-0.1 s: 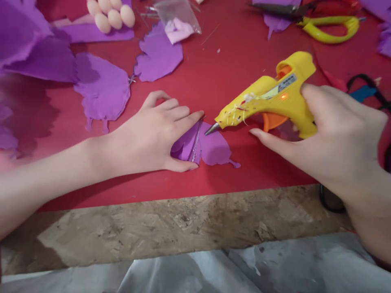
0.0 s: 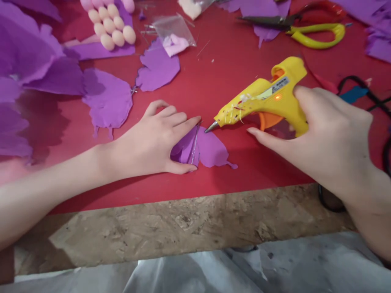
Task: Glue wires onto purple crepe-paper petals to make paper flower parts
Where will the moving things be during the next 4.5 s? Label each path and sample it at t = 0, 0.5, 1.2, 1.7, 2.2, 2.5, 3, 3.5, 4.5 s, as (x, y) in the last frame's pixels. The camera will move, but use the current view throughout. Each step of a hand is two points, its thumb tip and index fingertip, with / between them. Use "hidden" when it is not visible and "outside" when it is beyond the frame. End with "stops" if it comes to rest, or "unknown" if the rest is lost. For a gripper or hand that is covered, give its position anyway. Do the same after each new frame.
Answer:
yellow hot glue gun: (271, 98) (274, 95) (269, 95) (281, 89) (337, 57) (327, 64) (355, 66) stops
thin metal wire: (195, 143) (201, 137) hidden hidden hidden hidden hidden hidden hidden
left hand: (193, 165)/(200, 122) (209, 157)/(207, 110) (177, 167)/(200, 151) (187, 193)/(202, 153) (184, 193)/(209, 157) (184, 192)/(211, 151) (186, 191)/(201, 157) (188, 183)/(204, 150) (188, 175)/(207, 140)
right hand: (245, 127)/(268, 100) (253, 122)/(282, 91) (248, 123)/(269, 100) (250, 122)/(279, 96) (295, 80)/(318, 86) (287, 76)/(327, 77) (233, 128)/(220, 129) (217, 136)/(202, 138) (217, 137)/(202, 139)

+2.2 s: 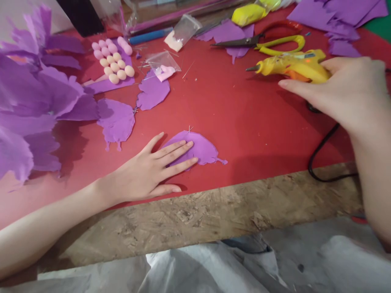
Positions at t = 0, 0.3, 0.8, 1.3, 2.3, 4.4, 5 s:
yellow hot glue gun: (294, 65) (294, 69) (289, 77) (289, 77) (289, 77) (296, 69) (253, 72)
left hand: (181, 188)/(199, 156) (179, 186)/(197, 151) (181, 186)/(194, 158) (183, 179)/(195, 152) (183, 173)/(196, 143) (180, 188)/(197, 159) (181, 188)/(196, 156)
right hand: (265, 86)/(290, 88) (263, 82)/(300, 79) (212, 131)/(204, 133) (203, 139)/(193, 142) (203, 140)/(193, 143) (289, 81)/(301, 81) (250, 87)/(255, 87)

